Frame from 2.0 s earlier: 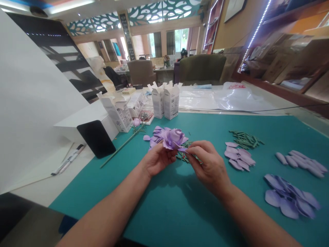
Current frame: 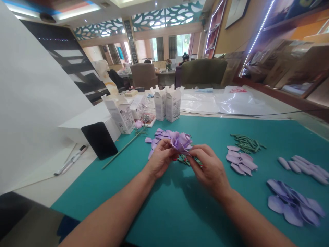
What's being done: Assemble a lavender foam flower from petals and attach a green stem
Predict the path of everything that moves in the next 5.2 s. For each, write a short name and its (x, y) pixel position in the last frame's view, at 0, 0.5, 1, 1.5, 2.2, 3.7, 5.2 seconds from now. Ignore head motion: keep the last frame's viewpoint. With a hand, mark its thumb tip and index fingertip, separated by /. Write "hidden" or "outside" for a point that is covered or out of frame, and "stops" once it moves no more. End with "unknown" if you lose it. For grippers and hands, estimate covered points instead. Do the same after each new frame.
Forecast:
lavender flower head: (181, 142) (164, 132) (159, 130) (161, 131) (166, 134) (174, 143) (178, 146)
lavender petal: hidden (152, 171) (152, 171) (160, 172) (170, 174) (186, 151) (189, 152)
left hand: (179, 150)/(172, 144) (165, 139)/(158, 136) (159, 137)/(153, 135) (161, 138)/(156, 135) (164, 140)/(160, 137) (173, 148)/(172, 141) (175, 151)/(174, 143)
right hand: (190, 156)/(187, 158) (185, 159)/(185, 157) (154, 204)/(148, 180) (163, 183)/(157, 179) (174, 174)/(168, 168) (194, 156)/(191, 156) (190, 158)/(187, 160)

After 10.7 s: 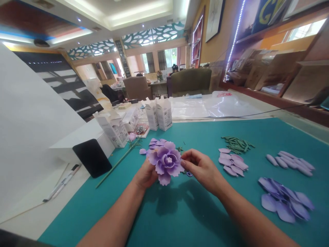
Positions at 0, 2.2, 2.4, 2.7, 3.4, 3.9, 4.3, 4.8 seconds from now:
lavender flower head: (166, 161) (167, 158) (167, 158) (164, 158) (165, 161) (179, 179) (183, 187) (164, 160)
right hand: (180, 162)/(181, 161) (163, 177)/(165, 189) (163, 176)/(165, 189) (170, 171)/(172, 179) (180, 156)/(181, 167) (181, 162)/(175, 163) (177, 167)/(175, 171) (194, 147)/(188, 149)

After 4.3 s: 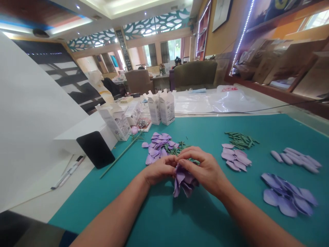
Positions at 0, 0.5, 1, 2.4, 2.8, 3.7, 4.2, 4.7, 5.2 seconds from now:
lavender flower head: (185, 180) (166, 153) (171, 152) (185, 157) (187, 155) (186, 156) stops
green stem with pink bud: (123, 154) (123, 154) (123, 154) (123, 149) (123, 150) (121, 171) (120, 169) (118, 169) (118, 171)
left hand: (180, 174)/(181, 167) (161, 151)/(166, 152) (165, 154)/(165, 148) (134, 143)/(131, 141) (134, 143)/(133, 144) (150, 161)/(151, 157) (150, 162)/(151, 157) (149, 163)/(150, 158) (149, 164)/(150, 161)
right hand: (180, 160)/(177, 164) (197, 140)/(190, 143) (188, 144)/(178, 146) (190, 145)/(184, 145) (191, 144)/(186, 145) unknown

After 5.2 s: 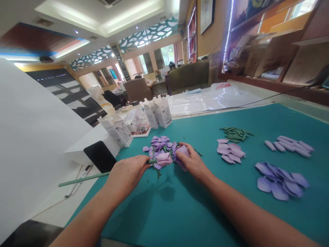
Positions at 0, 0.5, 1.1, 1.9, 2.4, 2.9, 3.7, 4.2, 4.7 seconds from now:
lavender flower head: (180, 155) (181, 154) (181, 154) (180, 153) (181, 152) (176, 119) (157, 100) (148, 108) (150, 107)
green stem with pink bud: (118, 172) (119, 172) (120, 173) (127, 174) (129, 175) (146, 158) (169, 151) (173, 151) (175, 150)
left hand: (147, 165)/(148, 163) (148, 165)/(149, 164) (149, 166)/(150, 164) (150, 163)/(151, 161) (152, 163)/(153, 163) (156, 150)/(153, 158) (167, 135)/(168, 133) (166, 138)/(167, 139) (170, 141)/(170, 141)
right hand: (176, 151)/(178, 144) (176, 152)/(178, 145) (176, 153)/(178, 145) (181, 142)/(180, 139) (182, 141)/(180, 139) (190, 136)/(187, 140) (168, 157)/(173, 160) (173, 152)/(174, 160) (173, 151)/(174, 154)

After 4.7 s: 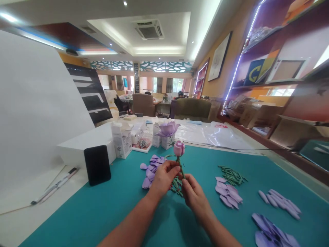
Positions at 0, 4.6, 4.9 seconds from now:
lavender flower head: (169, 129) (288, 169) (288, 169)
green stem with pink bud: (183, 177) outside outside
left hand: (181, 167)/(179, 166) (184, 179)/(181, 181) (180, 173)/(176, 180)

